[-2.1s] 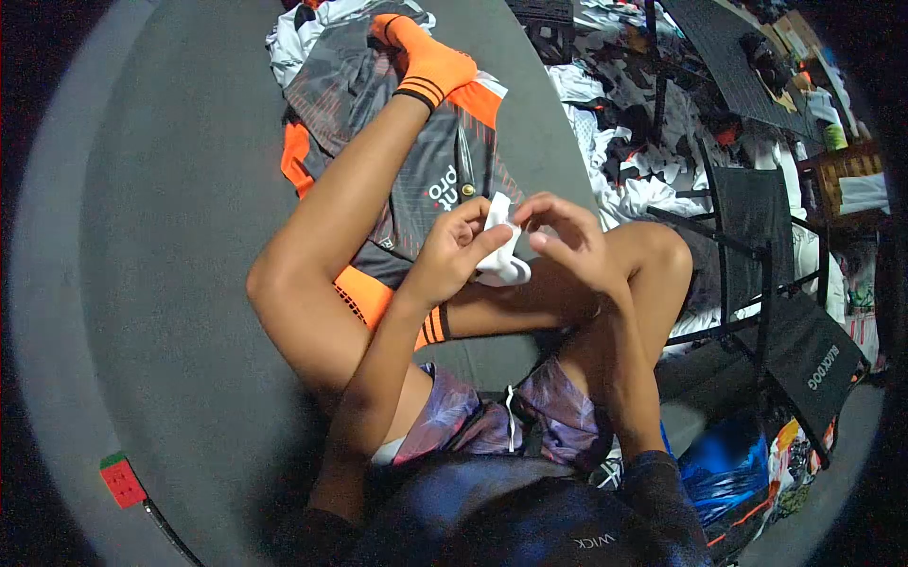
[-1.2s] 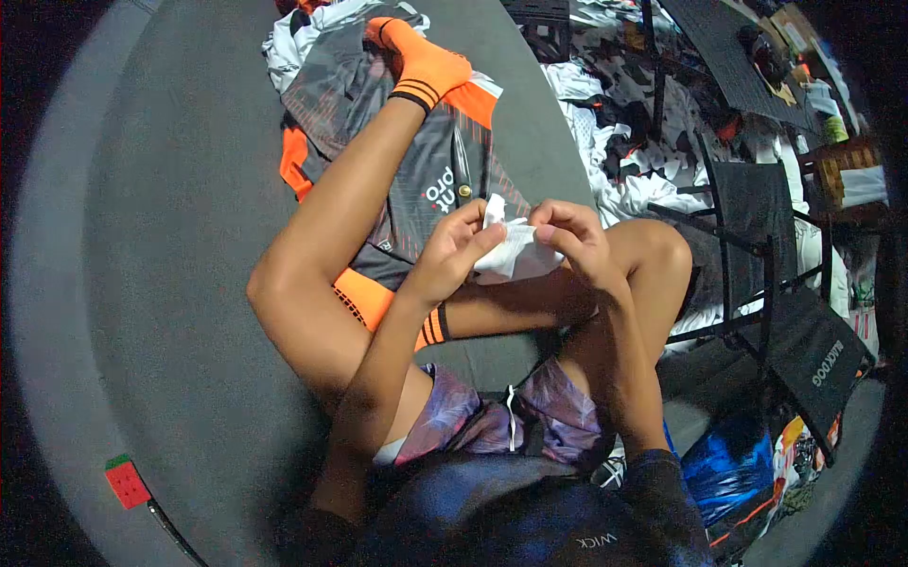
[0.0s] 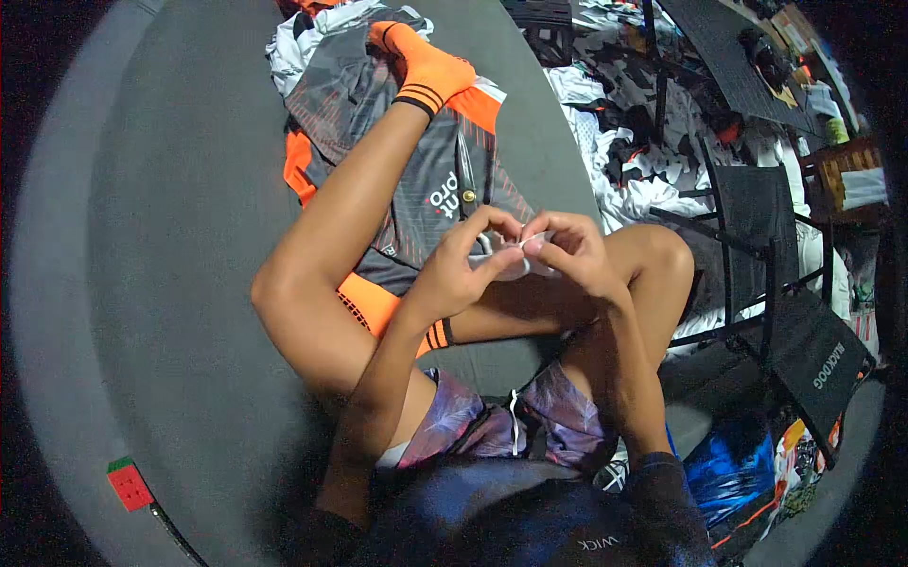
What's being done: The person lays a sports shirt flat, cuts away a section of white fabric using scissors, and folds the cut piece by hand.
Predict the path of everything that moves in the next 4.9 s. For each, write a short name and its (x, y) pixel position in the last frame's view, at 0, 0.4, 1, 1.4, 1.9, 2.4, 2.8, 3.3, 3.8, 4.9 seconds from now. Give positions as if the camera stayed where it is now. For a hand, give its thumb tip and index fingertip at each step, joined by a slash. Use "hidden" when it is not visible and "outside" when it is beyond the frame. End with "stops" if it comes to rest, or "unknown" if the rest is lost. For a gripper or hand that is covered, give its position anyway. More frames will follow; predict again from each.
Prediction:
white fabric piece: (511, 258) (518, 239) (535, 290) (531, 292) (528, 264) (540, 258) (563, 245) (565, 249) (608, 249) (646, 279)
left hand: (516, 252)/(514, 234) (516, 269)/(509, 267) (514, 263)/(502, 281) (512, 260)/(504, 277) (497, 244)/(496, 275) (499, 247)/(491, 272) (497, 243)/(486, 273) (504, 246)/(489, 277) (507, 251)/(496, 278) (576, 279)/(562, 284)
right hand: (528, 246)/(525, 246) (517, 261)/(517, 269) (535, 249)/(533, 271) (526, 274)/(528, 286) (530, 261)/(523, 258) (547, 259)/(532, 257) (575, 232)/(559, 226) (567, 226)/(561, 233) (646, 230)/(639, 234) (690, 260)/(679, 277)

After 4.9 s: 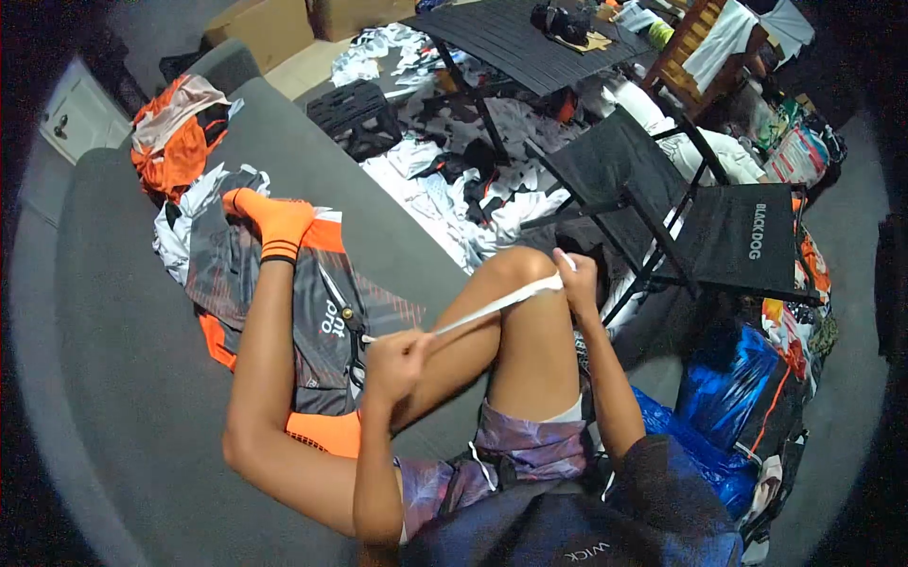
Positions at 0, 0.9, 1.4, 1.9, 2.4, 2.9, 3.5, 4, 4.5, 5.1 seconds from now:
white fabric piece: (511, 299) (521, 305) (547, 305) (511, 288) (384, 328) (393, 319) (394, 311) (399, 321) (397, 340) (402, 325)
left hand: (438, 339)/(433, 348) (445, 334)/(444, 338) (527, 333)/(514, 346) (364, 348)/(355, 365) (385, 347)/(368, 320) (383, 343)/(382, 358) (370, 336)/(375, 345) (393, 332)/(390, 325) (384, 336)/(387, 340) (389, 325)/(395, 342)
right hand: (552, 254)/(553, 273) (540, 253)/(543, 269) (527, 292)/(537, 298) (561, 236)/(563, 261) (380, 308)/(393, 319) (387, 293)/(403, 312) (397, 270)/(413, 297) (390, 285)/(404, 311) (384, 317)/(394, 330) (389, 289)/(397, 307)

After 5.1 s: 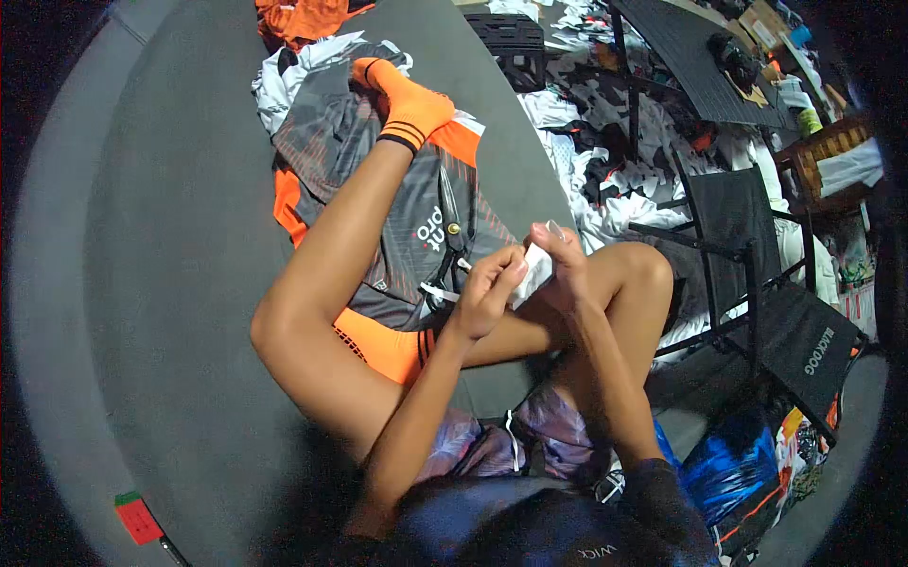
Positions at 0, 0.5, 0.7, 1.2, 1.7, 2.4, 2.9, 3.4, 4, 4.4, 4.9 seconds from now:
white fabric piece: (533, 271) (537, 264) (515, 276) (518, 281) (569, 344) (542, 294) (533, 297) (537, 304) (542, 323) (535, 310) (525, 296)
left hand: (523, 264)/(517, 284) (524, 272)/(515, 290) (503, 276)/(493, 292) (514, 258)/(520, 269) (558, 306)/(557, 339) (526, 283)/(523, 306) (519, 290)/(519, 289) (520, 294)/(516, 304) (515, 301)/(509, 319) (507, 292)/(504, 311) (514, 289)/(513, 296)
right hand: (536, 228)/(535, 249) (533, 216)/(540, 241) (516, 233)/(520, 261) (512, 244)/(514, 272) (607, 259)/(590, 289) (530, 288)/(522, 284) (535, 286)/(525, 278) (531, 295)/(531, 303) (554, 282)/(554, 308) (545, 278)/(546, 298) (544, 271)/(523, 282)

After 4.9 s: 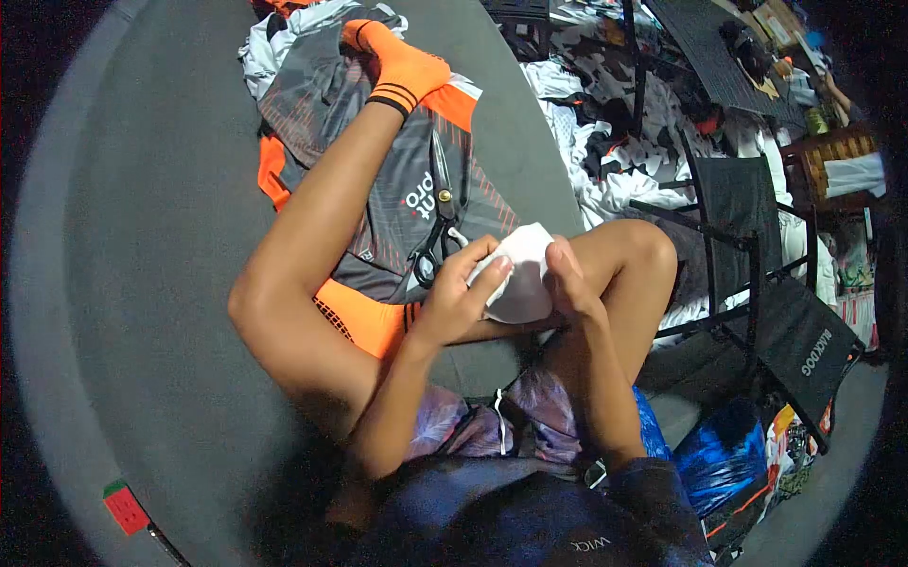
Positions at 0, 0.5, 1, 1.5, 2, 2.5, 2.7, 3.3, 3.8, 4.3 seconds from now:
white fabric piece: (521, 272) (520, 276) (533, 273) (523, 273) (523, 264) (517, 286) (518, 289) (492, 274) (514, 265) (514, 272)
left hand: (509, 264)/(507, 272) (515, 277)/(522, 268) (508, 275)/(517, 271) (505, 271)/(508, 271) (509, 264)/(507, 259) (505, 268)/(497, 276) (508, 271)/(500, 282) (472, 235)/(478, 254) (493, 248)/(505, 254) (508, 270)/(515, 256)
right hand: (542, 246)/(518, 257) (529, 266)/(510, 258) (548, 250)/(533, 247) (521, 267)/(508, 256) (520, 255)/(519, 247) (515, 273)/(518, 280) (521, 272)/(527, 286) (502, 287)/(494, 269) (531, 254)/(513, 244) (518, 261)/(506, 263)

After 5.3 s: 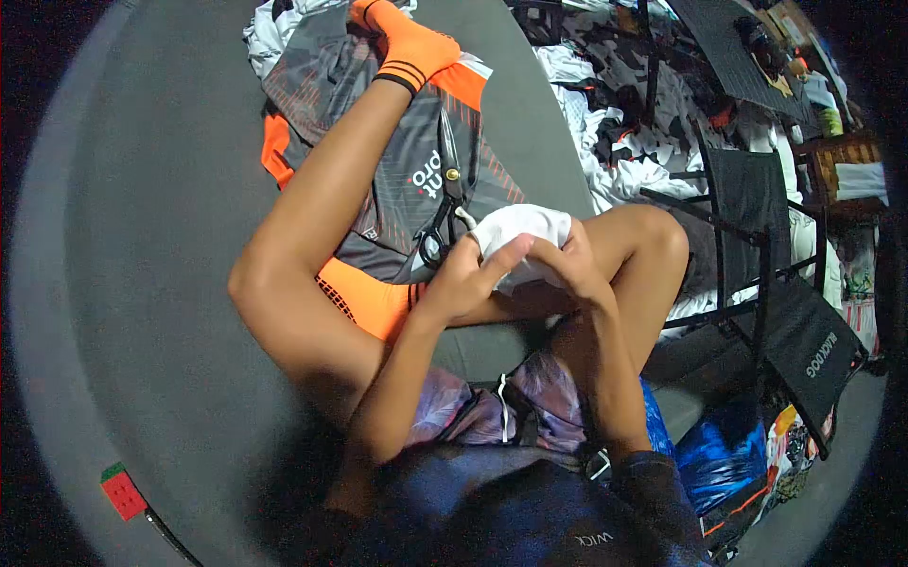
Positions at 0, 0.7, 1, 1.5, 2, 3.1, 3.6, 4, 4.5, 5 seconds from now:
white fabric piece: (521, 238) (499, 235) (515, 251) (507, 233) (510, 250) (500, 233) (510, 235) (503, 233) (510, 231) (503, 227)
left hand: (520, 237)/(532, 224) (486, 211)/(505, 207) (511, 239)/(521, 222) (503, 220)/(519, 215) (499, 230)/(515, 230) (481, 218)/(500, 226) (500, 228)/(517, 225) (491, 219)/(515, 219) (503, 230)/(522, 228) (490, 220)/(513, 221)
right hand: (526, 234)/(512, 225) (504, 246)/(496, 242) (534, 228)/(521, 230) (526, 239)/(511, 240) (525, 257)/(509, 260) (518, 248)/(502, 243) (531, 244)/(518, 241) (523, 247)/(506, 253) (533, 240)/(522, 241) (513, 253)/(502, 252)

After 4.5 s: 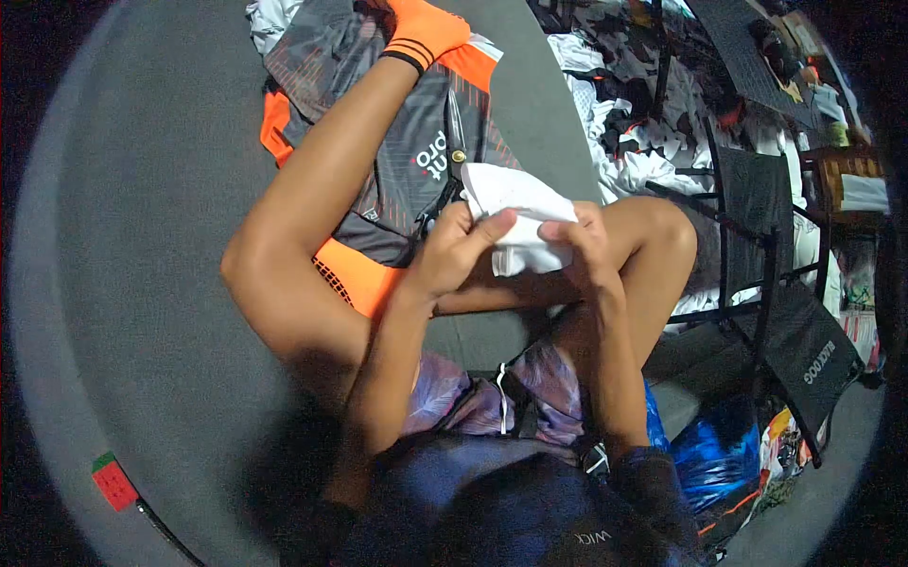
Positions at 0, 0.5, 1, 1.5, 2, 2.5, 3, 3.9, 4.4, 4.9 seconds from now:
white fabric piece: (521, 215) (513, 211) (523, 209) (521, 215) (508, 220) (504, 214) (513, 214) (481, 198) (479, 276) (494, 244)
left hand: (514, 213)/(532, 213) (501, 202)/(523, 205) (515, 218)/(529, 216) (527, 229)/(538, 227) (512, 226)/(524, 226) (520, 244)/(529, 245) (519, 241)/(531, 238) (479, 191)/(489, 221) (443, 317)/(424, 312) (488, 262)/(482, 254)
right hand: (544, 226)/(532, 227) (523, 238)/(510, 237) (541, 222)/(522, 210) (533, 230)/(515, 220) (531, 221)/(515, 230) (538, 221)/(535, 249) (574, 214)/(579, 254) (549, 281)/(534, 261) (484, 259)/(458, 237) (514, 248)/(537, 243)

